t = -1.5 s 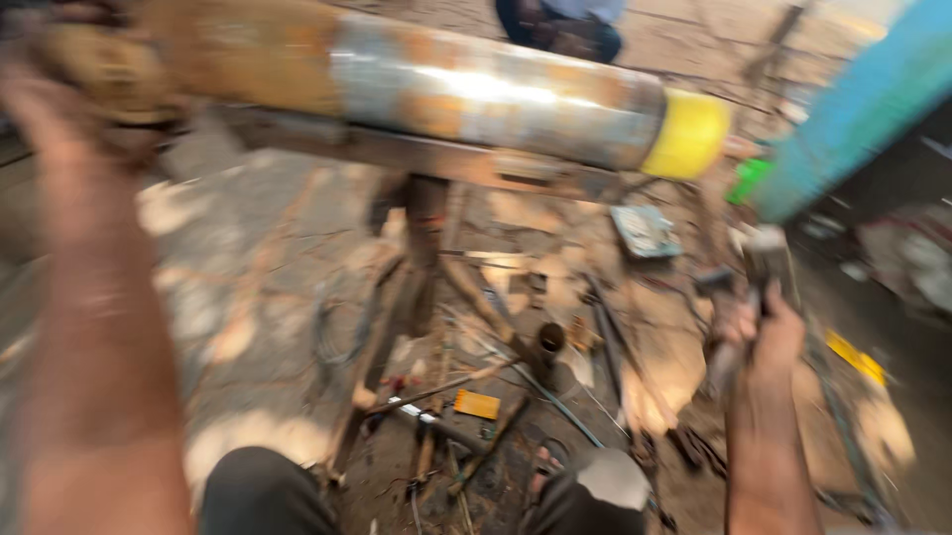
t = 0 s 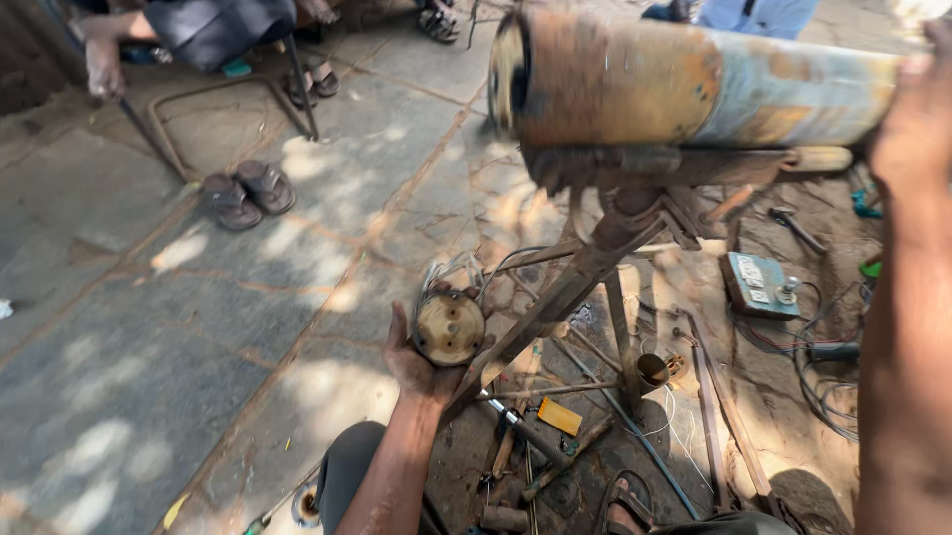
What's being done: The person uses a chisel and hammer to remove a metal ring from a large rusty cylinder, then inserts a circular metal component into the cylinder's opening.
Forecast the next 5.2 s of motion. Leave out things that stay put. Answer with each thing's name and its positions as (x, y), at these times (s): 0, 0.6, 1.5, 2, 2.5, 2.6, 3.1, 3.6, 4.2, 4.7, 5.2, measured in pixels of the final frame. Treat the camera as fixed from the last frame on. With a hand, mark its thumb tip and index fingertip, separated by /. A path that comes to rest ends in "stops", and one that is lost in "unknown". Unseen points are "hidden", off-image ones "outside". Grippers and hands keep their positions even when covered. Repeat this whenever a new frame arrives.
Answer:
large rusty metal cylinder: hidden (782, 129) (751, 146) stops
round brass-coloured end cap: (448, 327) (483, 335) (541, 441) (547, 466) (509, 475) (508, 476) (501, 478) stops
circular metal bearing housing: (501, 82) (501, 82) (755, 285) (801, 341) (748, 362) (718, 363) (727, 365) (738, 363) (754, 369) (737, 365) (710, 377)
small dark metal bearing piece: hidden hidden hidden (864, 289) (864, 289) (864, 289) (864, 289) (864, 289) (864, 289) (835, 303) (812, 410)
left hand: (391, 302)/(447, 284) (434, 305)/(475, 293) (529, 403)/(557, 409) (547, 426)/(566, 445) (524, 433)/(535, 449) (526, 431)/(533, 447) (559, 410)/(552, 408) (800, 288)/(814, 285) (800, 352)/(777, 342) (839, 325)/(845, 284) (778, 402)/(756, 377)

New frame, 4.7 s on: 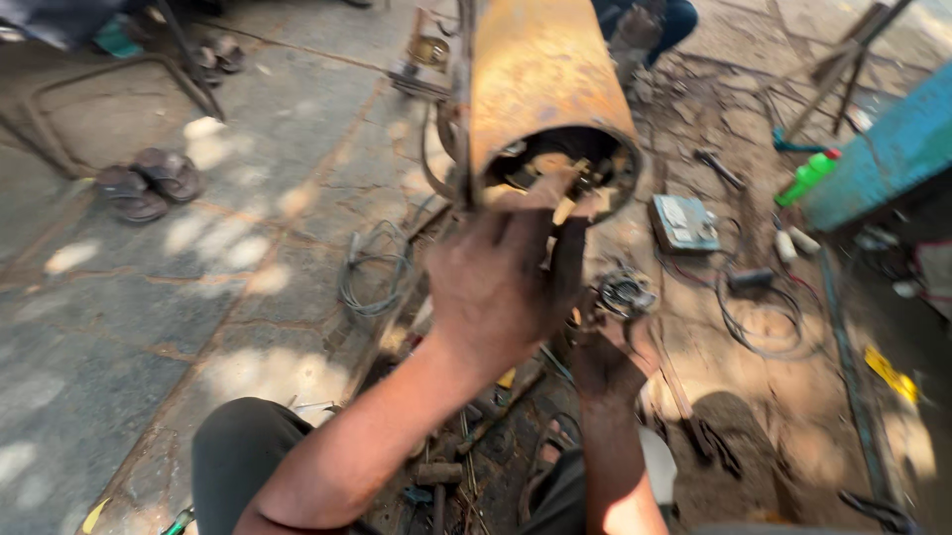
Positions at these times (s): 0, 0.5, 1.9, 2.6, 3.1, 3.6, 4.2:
circular metal bearing housing: (622, 294) (607, 309) (479, 350) (464, 348) (470, 334) (468, 360) (474, 375)
small dark metal bearing piece: (573, 190) (581, 307) (436, 360) hidden hidden (432, 362) (442, 373)
left hand: (577, 213)/(564, 165) (549, 304)/(523, 281) (424, 353)/(424, 340) (411, 345)/(406, 332) (402, 317)/(406, 315) (426, 369)/(427, 352) (447, 392)/(442, 356)
right hand: (650, 314)/(636, 279) (627, 340)/(617, 304) (501, 359)/(480, 342) (488, 328)/(463, 316) (501, 330)/(481, 313) (493, 361)/(468, 347) (504, 381)/(479, 362)

